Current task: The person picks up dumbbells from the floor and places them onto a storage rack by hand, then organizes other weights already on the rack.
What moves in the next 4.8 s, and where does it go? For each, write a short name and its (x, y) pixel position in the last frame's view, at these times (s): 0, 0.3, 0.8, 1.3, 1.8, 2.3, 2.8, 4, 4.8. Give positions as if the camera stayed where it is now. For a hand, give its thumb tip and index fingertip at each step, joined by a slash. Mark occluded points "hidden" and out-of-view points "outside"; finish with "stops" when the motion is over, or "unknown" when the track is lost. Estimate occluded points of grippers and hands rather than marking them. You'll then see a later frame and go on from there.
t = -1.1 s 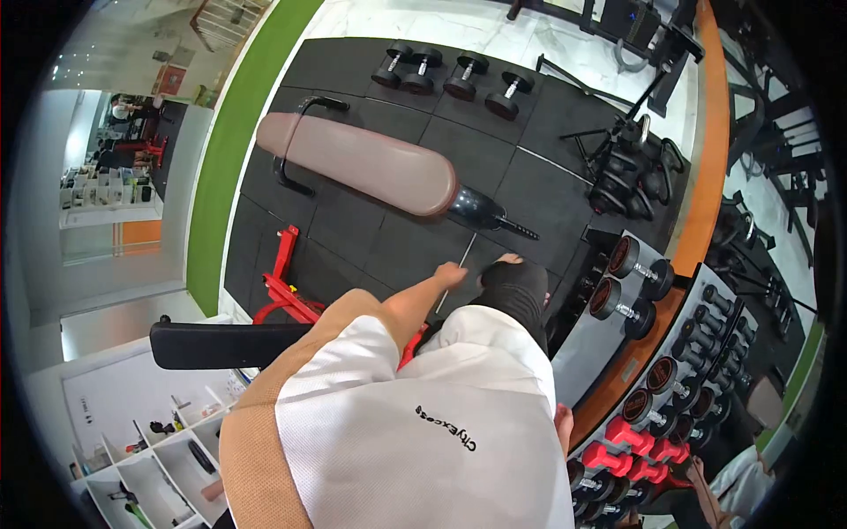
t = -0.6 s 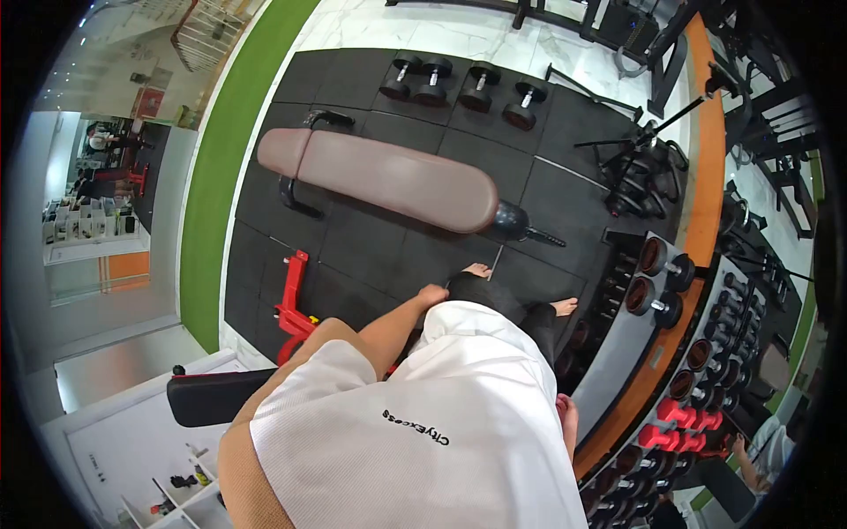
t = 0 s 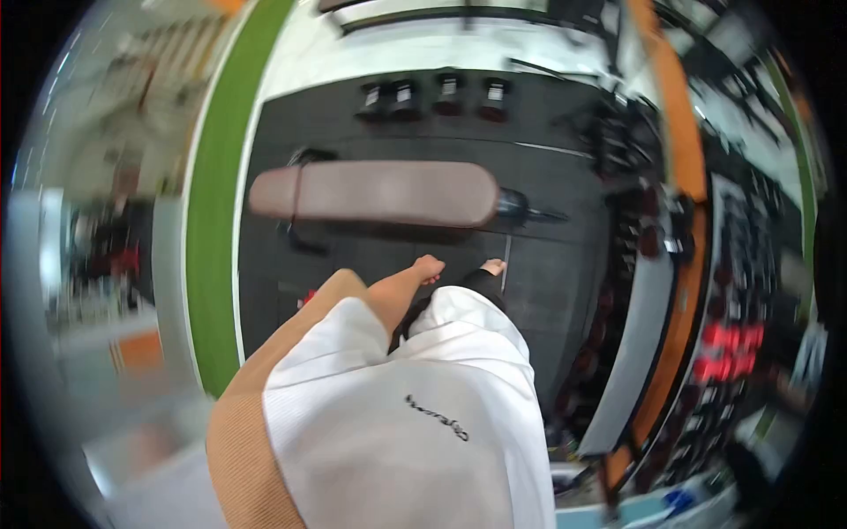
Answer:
black dumbbell with orange lettering: hidden (522, 411) (522, 411) (522, 411) (522, 411) (522, 411) (513, 408) (558, 376) (546, 361)
left hand: (441, 267)/(439, 276) (507, 296)/(495, 298) (568, 381)/(562, 374) (596, 382)/(602, 373) (577, 399)/(579, 393) (580, 392)/(581, 385) (557, 374)/(566, 363) (570, 369)/(577, 360) (548, 366)/(544, 361)
right hand: (535, 399)/(528, 398) (505, 426)/(499, 423) (493, 423)/(486, 418) (525, 443)/(518, 448) (524, 452)/(515, 464) (528, 423)/(522, 422) (512, 405)/(509, 405) (562, 375)/(560, 372) (535, 429)/(530, 428)

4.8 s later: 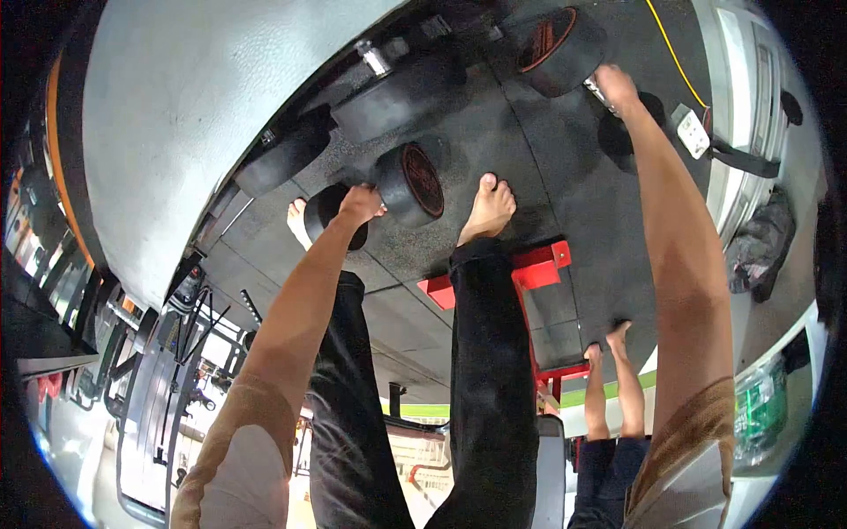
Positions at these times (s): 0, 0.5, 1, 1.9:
black dumbbell with orange lettering: (375, 201) (384, 214) (310, 376) (232, 404)
black dumbbell with orange lettering: (596, 87) (582, 98) (579, 301) outside
left hand: (379, 193)/(379, 200) (390, 216)/(381, 207) (329, 362)/(327, 359) (246, 416)/(255, 419)
right hand: (588, 68)/(592, 72) (580, 80)/(580, 108) (575, 252)/(563, 279) outside

